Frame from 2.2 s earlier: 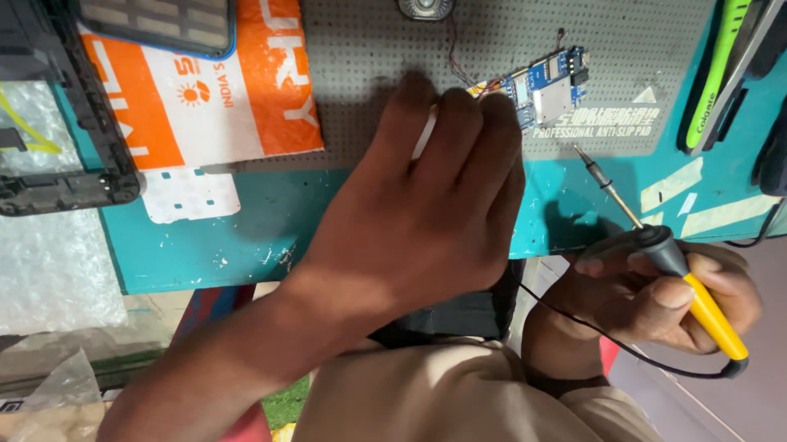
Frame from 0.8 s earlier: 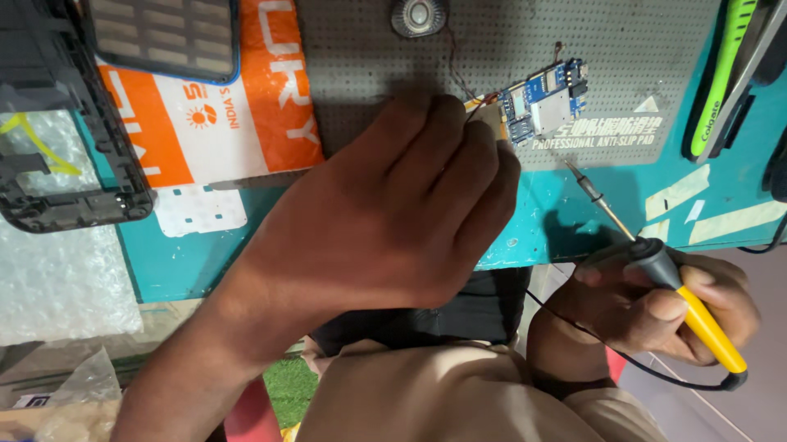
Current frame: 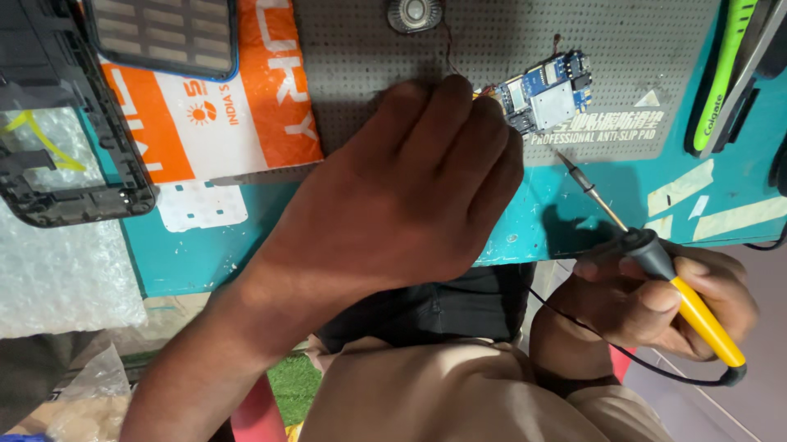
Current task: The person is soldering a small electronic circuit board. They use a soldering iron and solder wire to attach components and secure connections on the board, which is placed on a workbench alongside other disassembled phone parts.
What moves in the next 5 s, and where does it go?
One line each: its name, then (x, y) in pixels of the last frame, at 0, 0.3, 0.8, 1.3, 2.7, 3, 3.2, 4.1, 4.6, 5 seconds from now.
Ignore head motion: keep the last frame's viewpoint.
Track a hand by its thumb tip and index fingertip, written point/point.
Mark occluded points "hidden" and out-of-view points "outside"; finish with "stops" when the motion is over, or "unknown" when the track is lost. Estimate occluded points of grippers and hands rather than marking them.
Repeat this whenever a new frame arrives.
yellow soldering iron: (658, 263) (653, 261) (612, 256) (616, 247) (591, 240) (590, 238) (589, 239) (587, 242) (593, 239) (600, 236)
blue circuit board with attached display: (529, 101) (530, 98) (528, 95) (531, 86) (528, 81) (528, 81) (528, 83) (525, 87) stops
left hand: (467, 169)/(476, 128) (464, 169)/(460, 135) (469, 174)/(459, 131) (476, 165)/(454, 125) (467, 163)/(474, 105) (465, 167)/(474, 112) (467, 165)/(476, 111) (472, 163)/(482, 113) (470, 148)/(478, 109) (470, 164)/(465, 125)
right hand: (666, 297)/(697, 274) (655, 293)/(691, 273) (613, 288)/(655, 265) (616, 274)/(654, 257) (593, 259)/(628, 241) (588, 256)/(623, 239) (589, 257)/(624, 241) (586, 255)/(617, 245) (590, 253)/(620, 243) (598, 255)/(630, 241)

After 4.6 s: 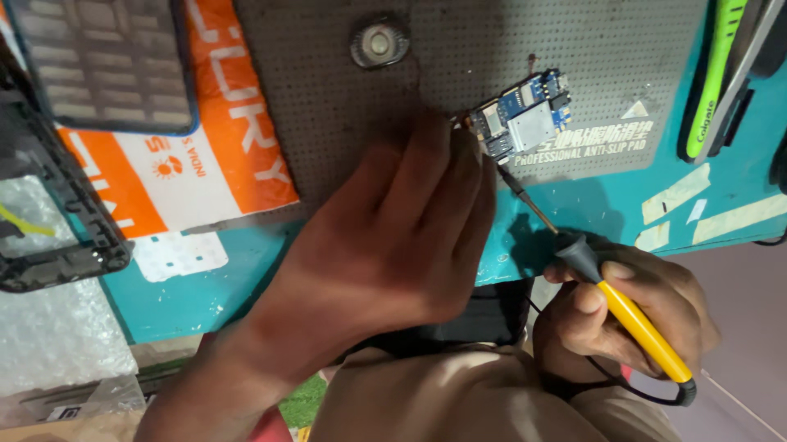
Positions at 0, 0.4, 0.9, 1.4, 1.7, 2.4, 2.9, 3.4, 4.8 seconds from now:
yellow soldering iron: (588, 266) (595, 262) (592, 260) (596, 265) (613, 268) (659, 269) (618, 271) (616, 273) (597, 288)
blue circuit board with attached display: (507, 123) (508, 129) (502, 139) (506, 142) (503, 133) (486, 114) (489, 111) (496, 108) (505, 126)
beige tape piece: hidden hidden hidden hidden hidden (446, 131) (449, 131) (456, 128) (464, 150)
left hand: (451, 187)/(456, 148) (452, 204)/(444, 164) (437, 202)/(431, 166) (437, 205)/(428, 171) (441, 203)/(435, 163) (445, 204)/(440, 148) (454, 201)/(442, 144) (454, 188)/(442, 140) (464, 217)/(450, 160)
right hand: (585, 283)/(616, 268) (593, 285)/(627, 264) (588, 284)/(627, 267) (595, 291)/(633, 267) (611, 303)/(648, 274) (656, 284)/(710, 257) (612, 273)/(658, 265) (601, 285)/(646, 278) (585, 297)/(625, 281)

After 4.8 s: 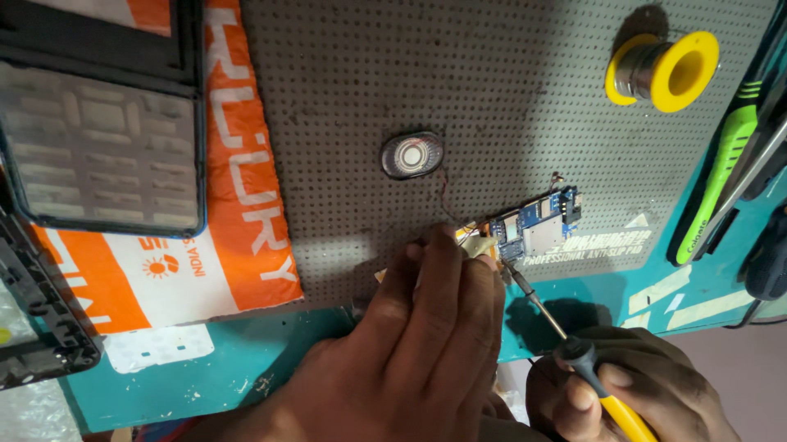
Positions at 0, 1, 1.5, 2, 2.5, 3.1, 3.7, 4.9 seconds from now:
yellow soldering iron: (587, 368) (597, 373) (590, 369) (582, 368) (581, 368) (580, 370) (578, 370) (569, 371)
right hand: (575, 375)/(614, 366) (586, 380)/(623, 367) (581, 385)/(613, 363) (580, 397)/(605, 366) (580, 400)/(605, 367) (582, 408)/(602, 369) (577, 383)/(601, 361) (567, 391)/(592, 367)

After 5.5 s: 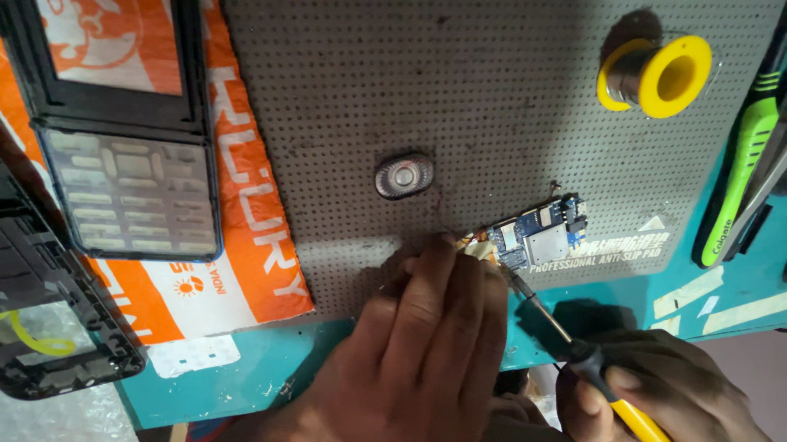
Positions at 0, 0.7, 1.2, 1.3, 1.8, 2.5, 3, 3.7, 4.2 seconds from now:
yellow soldering iron: (589, 370) (577, 365) (571, 367) (571, 366) (571, 367) (573, 369) (566, 366) stops
left hand: (481, 302)/(476, 262) (473, 308)/(474, 261) (476, 317)/(477, 261) (476, 319)/(478, 261) (476, 309)/(473, 260) (476, 298)/(474, 257) (471, 297)/(471, 259) (473, 302)/(470, 258) (471, 308)/(462, 266)
right hand: (580, 377)/(619, 367) (577, 391)/(607, 370) (566, 395)/(598, 373) (562, 392)/(598, 373) (558, 388)/(593, 373) (559, 384)/(595, 373) (555, 382)/(586, 371) stops

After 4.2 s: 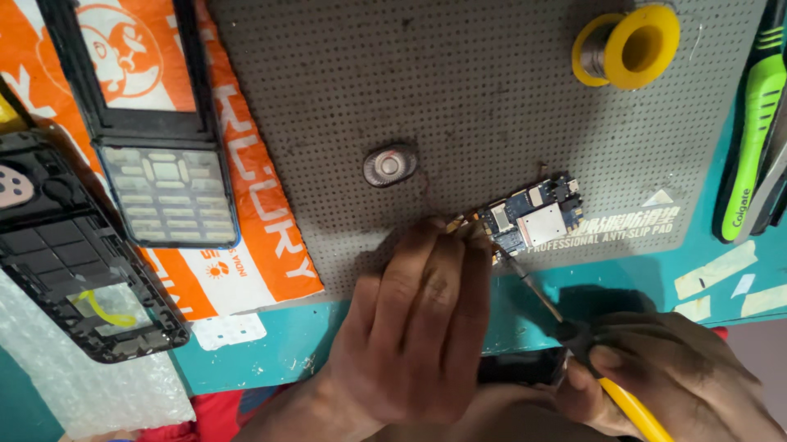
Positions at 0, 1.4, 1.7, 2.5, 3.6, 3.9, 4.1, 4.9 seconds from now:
yellow soldering iron: (580, 346) (588, 339) (584, 334) (582, 339) (620, 363) (714, 408) (774, 436) (773, 403)
blue circuit board with attached display: (514, 220) (519, 216) (520, 216) (516, 229) (520, 247) (523, 285) (520, 302) (529, 302)
left hand: (473, 280)/(464, 241) (476, 287)/(473, 238) (479, 286)/(473, 237) (469, 296)/(465, 250) (458, 295)/(469, 280) (450, 313)/(481, 331) (418, 345)/(456, 349) (409, 353)/(406, 357)
right hand: (571, 363)/(603, 351) (575, 334)/(614, 339) (570, 332)/(610, 336) (577, 329)/(610, 335) (610, 349)/(651, 357) (697, 412)/(749, 390) outside (783, 434)/outside

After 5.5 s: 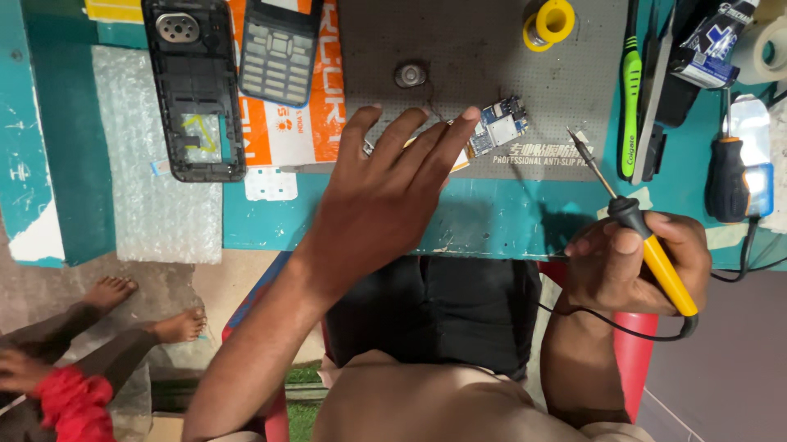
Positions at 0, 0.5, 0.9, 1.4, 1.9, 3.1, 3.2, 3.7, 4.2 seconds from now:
yellow soldering iron: (636, 225) (627, 226) (624, 225) (618, 225) (602, 226) (615, 135) stops
blue circuit board with attached display: (486, 130) (485, 143) (481, 141) (485, 138) (486, 138) (514, 138) stops
left hand: (439, 176)/(463, 109) (439, 180)/(445, 138) (441, 179)/(444, 130) (437, 175)/(442, 139) (445, 185)/(450, 137) (523, 85)/(557, 25) (522, 84)/(555, 26) (524, 80)/(562, 19) (523, 74)/(562, 19)
right hand: (634, 234)/(659, 221) (622, 232)/(646, 223) (618, 234)/(644, 223) (611, 236)/(635, 223) (594, 223)/(621, 219) (610, 146)/(631, 132) stops

